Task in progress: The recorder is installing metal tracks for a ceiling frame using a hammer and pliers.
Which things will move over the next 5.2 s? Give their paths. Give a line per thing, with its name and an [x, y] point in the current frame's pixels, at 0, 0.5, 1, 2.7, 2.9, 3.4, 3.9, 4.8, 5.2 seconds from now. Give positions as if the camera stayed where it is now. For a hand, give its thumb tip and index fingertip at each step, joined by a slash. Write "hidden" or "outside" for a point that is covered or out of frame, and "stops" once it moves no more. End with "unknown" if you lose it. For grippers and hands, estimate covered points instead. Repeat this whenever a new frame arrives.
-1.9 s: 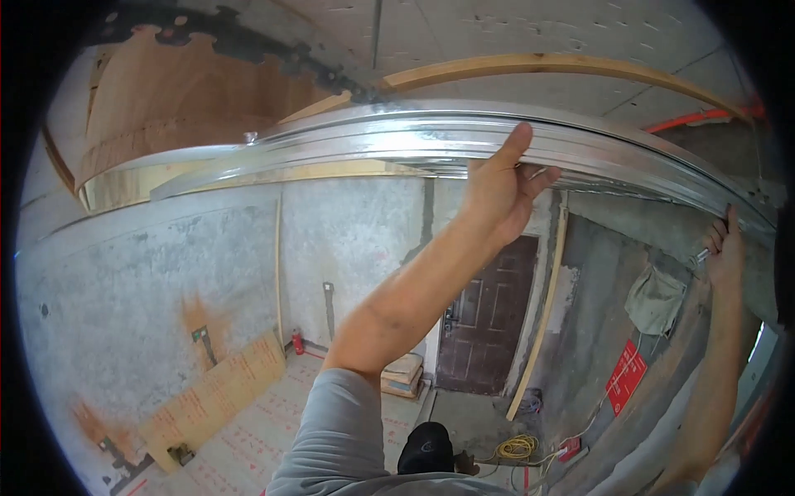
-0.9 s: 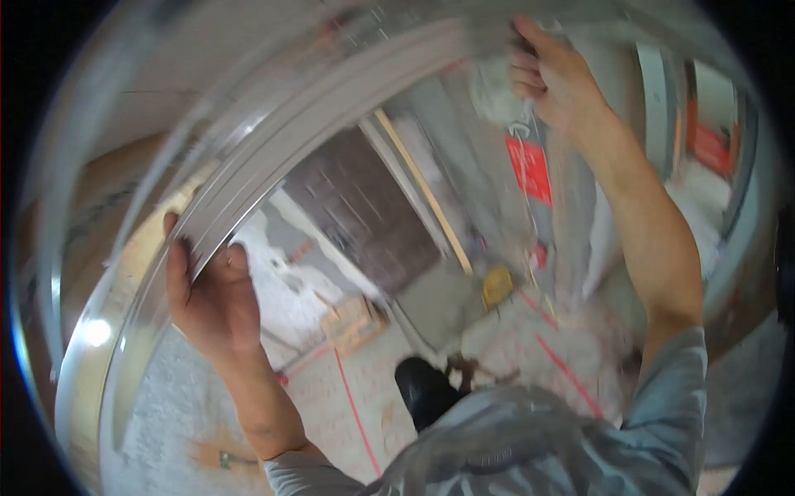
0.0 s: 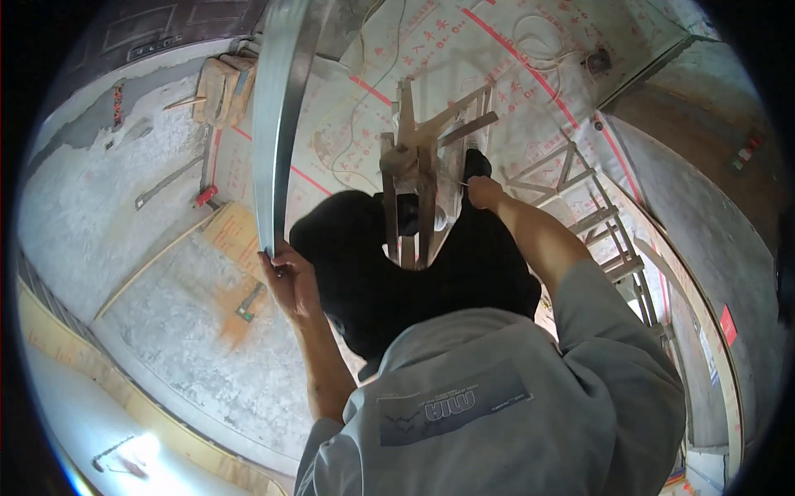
long silver metal channel: [270, 205] [272, 190] [275, 180] [329, 110] [333, 111] [332, 117] [324, 118] [292, 105] [154, 219]
wooden-handled claw hammer: [462, 131] [462, 131] [501, 168] hidden hidden hidden hidden hidden hidden
left hand: [259, 254]/[261, 244] [263, 243]/[266, 229] [256, 226]/[262, 220] [301, 162]/[305, 151] [305, 154]/[306, 147] [309, 151]/[313, 144] [302, 158]/[308, 151] [269, 169]/[274, 164] [174, 276]/[172, 265]
right hand: [474, 194]/[476, 197] [434, 161]/[435, 159] [475, 170]/[479, 171] unknown

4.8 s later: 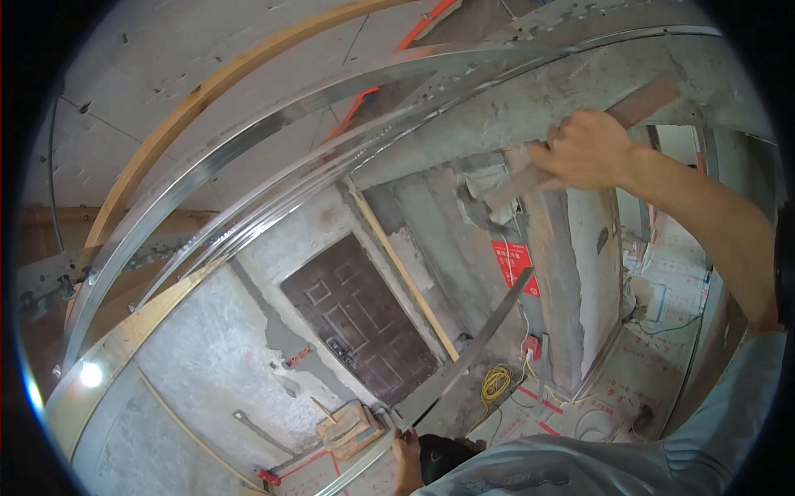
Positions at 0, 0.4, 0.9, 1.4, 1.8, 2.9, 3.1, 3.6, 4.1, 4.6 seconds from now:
long silver metal channel: [422, 407] [373, 377] [337, 356] [270, 282] [319, 185] [288, 155] [287, 150] [295, 141] [279, 147] [321, 122]
wooden-handled claw hammer: [565, 155] [503, 153] [343, 128] [542, 170] [503, 147] [501, 102] [497, 99] [508, 96] [494, 104] [495, 101]
left hand: [394, 430]/[398, 429] [346, 401]/[351, 398] [320, 368]/[322, 362] [224, 325]/[223, 307] [208, 264]/[213, 252] [251, 162]/[261, 152] [253, 151]/[269, 141] [253, 144]/[275, 132] [237, 169]/[244, 161] [229, 170]/[237, 164]
right hand: [547, 173]/[555, 144] [502, 170]/[507, 134] [334, 157]/[351, 115] [510, 187]/[512, 195] [509, 111]/[496, 119] [502, 75]/[501, 81] [504, 74]/[503, 79] [510, 72]/[509, 77] [498, 73]/[497, 76] [492, 72]/[491, 77]

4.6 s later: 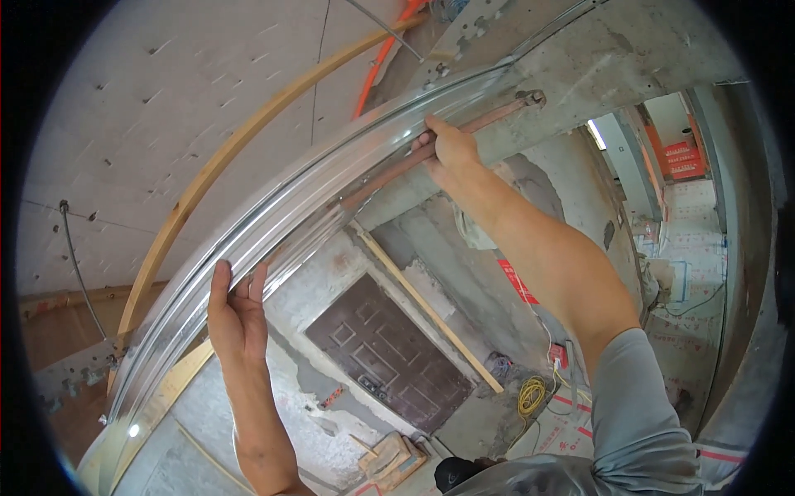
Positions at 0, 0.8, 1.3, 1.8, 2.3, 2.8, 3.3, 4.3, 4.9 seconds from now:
long silver metal channel: [280, 217] [276, 217] [259, 237] [259, 238] [332, 326] [351, 345] [349, 333] [292, 229] [276, 222]
wooden-handled claw hammer: [437, 145] [452, 158] [485, 207] [515, 123] [485, 74] [497, 100] [515, 130] [458, 150] [450, 142]
left hand: [221, 268]/[226, 262] [218, 264]/[225, 257] [219, 263]/[226, 256] [221, 262]/[228, 252] [308, 348]/[305, 338] [328, 365]/[324, 355] [325, 355]/[323, 345] [230, 273]/[235, 265] [211, 265]/[216, 256]
right hand: [427, 118]/[428, 122] [444, 123]/[439, 130] [495, 225]/[506, 196] [524, 143]/[519, 99] [492, 93]/[489, 55] [501, 115]/[502, 79] [500, 154]/[500, 117] [450, 121]/[447, 129] [443, 111]/[442, 119]

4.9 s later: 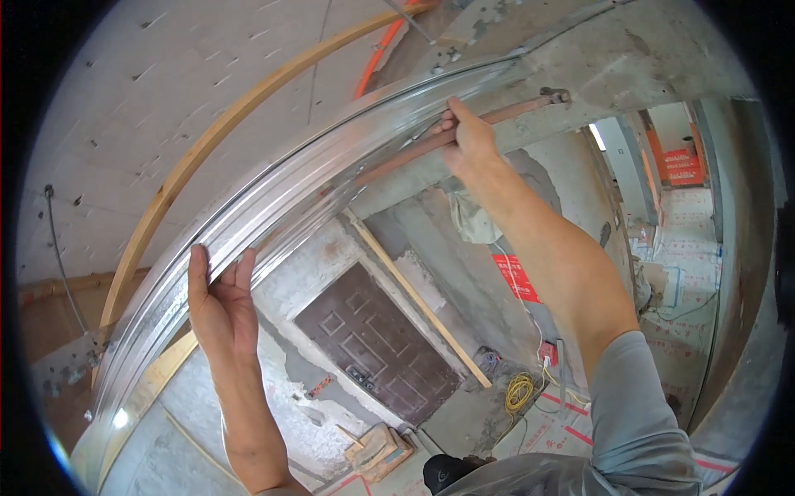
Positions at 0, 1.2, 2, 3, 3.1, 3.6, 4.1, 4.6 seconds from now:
long silver metal channel: [267, 208] [259, 207] [271, 205] [256, 207] [257, 205] [225, 240] [218, 252] [218, 251]
wooden-handled claw hammer: [457, 133] [467, 118] [481, 127] [560, 279] [566, 288] [571, 326] [577, 356] [576, 355]
left hand: [196, 253]/[202, 244] [214, 236]/[224, 218] [218, 234]/[239, 215] [184, 256]/[194, 249] [185, 255]/[195, 247] [199, 259]/[215, 245] [203, 233]/[223, 216] [208, 230]/[223, 214]
right hand: [452, 100]/[450, 107] [475, 91]/[476, 102] [477, 99]/[476, 104] [558, 258]/[554, 258] [565, 268]/[561, 266] [571, 307]/[565, 305] [573, 332]/[574, 339] [568, 341]/[569, 350]

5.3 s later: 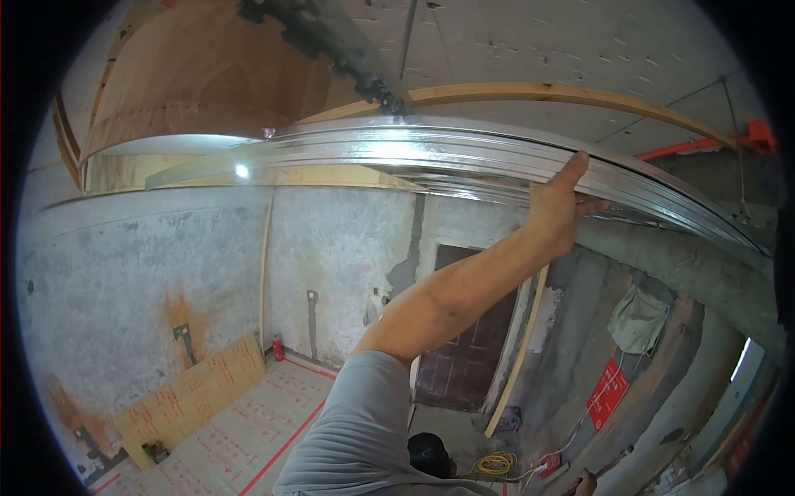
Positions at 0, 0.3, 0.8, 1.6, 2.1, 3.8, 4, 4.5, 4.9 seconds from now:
long silver metal channel: [574, 171] [591, 176] [574, 172] [446, 382] [421, 401] [528, 399] [534, 403] [527, 422] [529, 434]
wooden-handled claw hammer: [593, 476] [578, 485] outside outside hidden hidden hidden hidden hidden
left hand: [583, 156]/[589, 159] [589, 158]/[595, 161] [565, 153]/[570, 152] [434, 378]/[441, 380] [409, 395]/[413, 399] [506, 428]/[512, 412] [512, 432]/[520, 417] [502, 445]/[506, 431] [500, 454]/[504, 442]
right hand: [588, 462]/[585, 468] [582, 472]/[580, 475] [548, 493]/[553, 495] outside outside [748, 184]/[760, 200] [747, 196]/[758, 211] [750, 201]/[759, 209] [743, 203]/[750, 214]

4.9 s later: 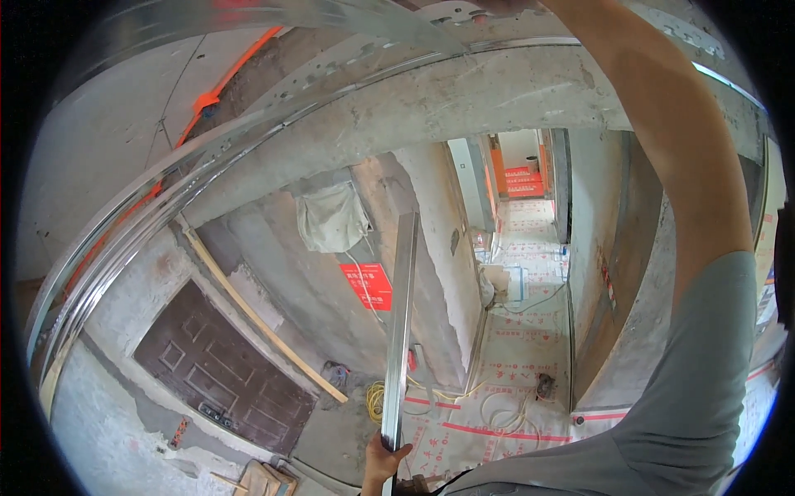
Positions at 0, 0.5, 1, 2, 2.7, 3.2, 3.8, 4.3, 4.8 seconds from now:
long silver metal channel: [393, 409] [376, 412] [375, 408] [350, 391] [243, 317] [160, 100] [134, 121] [126, 132] [150, 107]
left hand: [408, 447]/[394, 438] [398, 446]/[382, 440] [399, 443]/[384, 440] [366, 431]/[342, 420] [170, 493]/[165, 475] unknown
right hand: [446, 1]/[467, 8] [458, 65]/[459, 45] [469, 57]/[466, 15] [382, 339]/[384, 321] [375, 147]/[331, 152] [379, 56]/[335, 48] [379, 53]/[338, 47] [365, 54]/[338, 51] [368, 54]/[344, 57]

